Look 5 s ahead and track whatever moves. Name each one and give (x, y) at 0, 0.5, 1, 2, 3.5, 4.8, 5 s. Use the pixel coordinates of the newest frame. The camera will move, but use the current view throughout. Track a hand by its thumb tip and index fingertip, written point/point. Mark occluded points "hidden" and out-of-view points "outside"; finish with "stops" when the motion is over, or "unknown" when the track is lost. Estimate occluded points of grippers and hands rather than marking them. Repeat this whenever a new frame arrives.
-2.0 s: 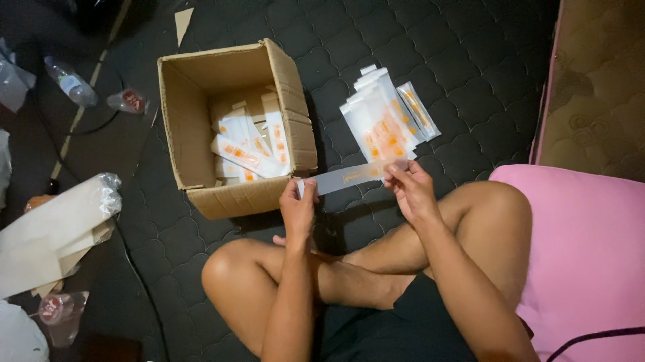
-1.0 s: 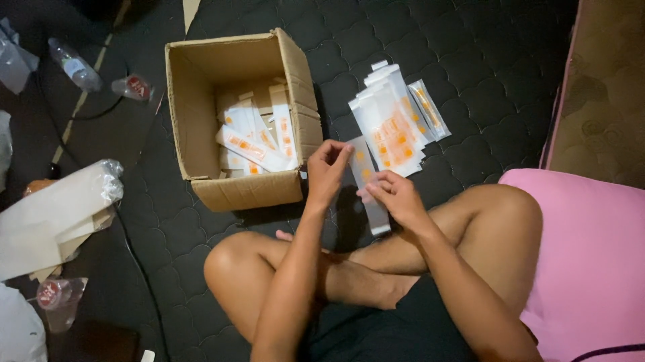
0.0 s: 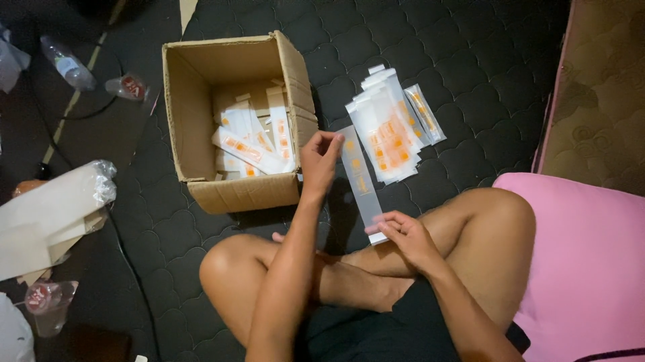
clear plastic sleeve with orange print: (362, 185) (379, 206) (369, 186) (362, 189) (375, 135) (369, 136) (369, 136)
clear plastic sleeve with orange print: (248, 151) (248, 151) (248, 151) (248, 151) (248, 151) (257, 146) (226, 109)
left hand: (342, 135)/(343, 139) (371, 200)/(367, 200) (361, 161)/(357, 163) (350, 146)/(347, 151) (375, 109)/(369, 86) (219, 115)/(220, 112) (212, 115)/(208, 106)
right hand: (380, 224)/(372, 218) (376, 207)/(375, 209) (377, 173)/(361, 173) (390, 236)/(375, 232) (383, 170)/(390, 157) (262, 148)/(268, 146) (240, 124)/(243, 131)

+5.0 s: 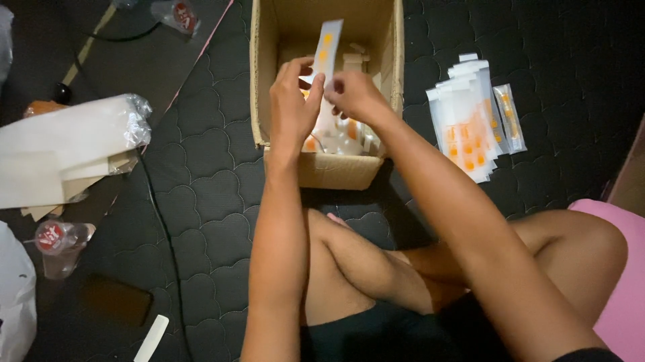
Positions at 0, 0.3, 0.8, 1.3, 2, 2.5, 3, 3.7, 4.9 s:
clear plastic sleeve with orange print: (324, 70) (400, 74) (481, 171) (465, 178) (457, 175) (474, 190) (447, 200) (437, 191) (484, 184)
left hand: (319, 75)/(315, 62) (365, 96)/(346, 75) (452, 176)/(448, 172) (438, 177)/(436, 167) (436, 175)/(434, 167) (467, 208)/(472, 195) (453, 151)/(445, 155) (447, 138)/(442, 141) (445, 146)/(443, 149)
right hand: (328, 90)/(329, 100) (385, 87)/(387, 88) (463, 169)/(467, 169) (510, 177)/(509, 175) (496, 169)/(497, 169) (490, 163)/(491, 162) (451, 195)/(451, 189) (441, 234)/(440, 222) (544, 211)/(526, 225)

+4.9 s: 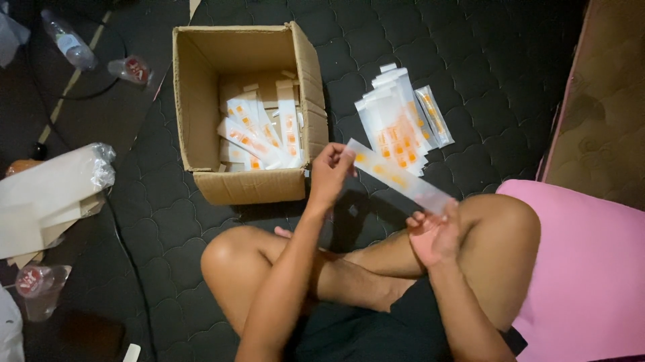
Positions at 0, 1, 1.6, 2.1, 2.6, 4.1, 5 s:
clear plastic sleeve with orange print: (399, 179) (399, 169) (390, 171) (392, 171) (408, 181) (362, 185) (382, 198)
left hand: (351, 150)/(353, 153) (348, 180)/(346, 183) (343, 180)/(341, 178) (341, 180)/(340, 176) (371, 200)/(374, 188) (347, 149)/(348, 150) (363, 179)/(363, 183)
right hand: (453, 196)/(440, 211) (428, 161)/(431, 162) (418, 164)/(420, 164) (415, 166)/(419, 163) (413, 167)/(419, 160) (378, 226)/(372, 220) (391, 216)/(389, 220)

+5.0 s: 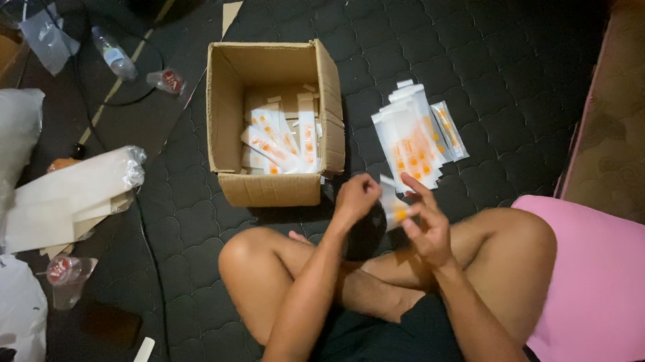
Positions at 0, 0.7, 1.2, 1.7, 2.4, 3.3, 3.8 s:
clear plastic sleeve with orange print: (394, 205) (381, 195) (381, 209) (381, 209) (400, 196) (404, 178) (394, 179)
left hand: (376, 187)/(376, 191) (372, 164)/(371, 164) (367, 162)/(368, 166) (369, 163)/(370, 166) (347, 186)/(347, 184) (354, 192)/(352, 194) (348, 191)/(349, 191)
right hand: (402, 220)/(400, 225) (395, 196)/(376, 197) (398, 251)/(382, 252) (398, 252)/(382, 251) (434, 218)/(451, 202) (420, 173)/(423, 174) (431, 174)/(434, 171)

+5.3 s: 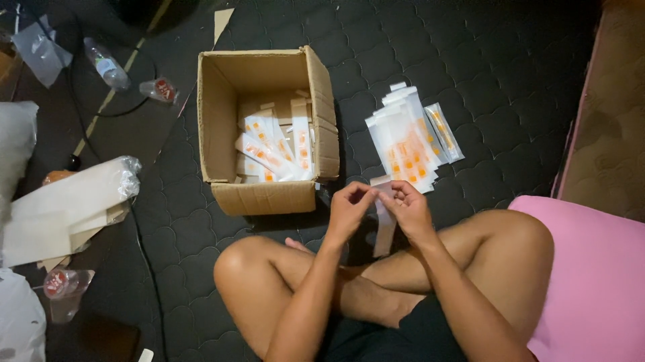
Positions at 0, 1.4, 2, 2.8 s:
clear plastic sleeve with orange print: (385, 214) (372, 208) (380, 199) (384, 193)
left hand: (376, 191)/(376, 190) (361, 163)/(361, 168) (359, 160)/(360, 165) (356, 198)/(353, 199)
right hand: (382, 196)/(386, 186) (379, 254)/(380, 246) (394, 240)/(396, 239) (383, 197)/(385, 197)

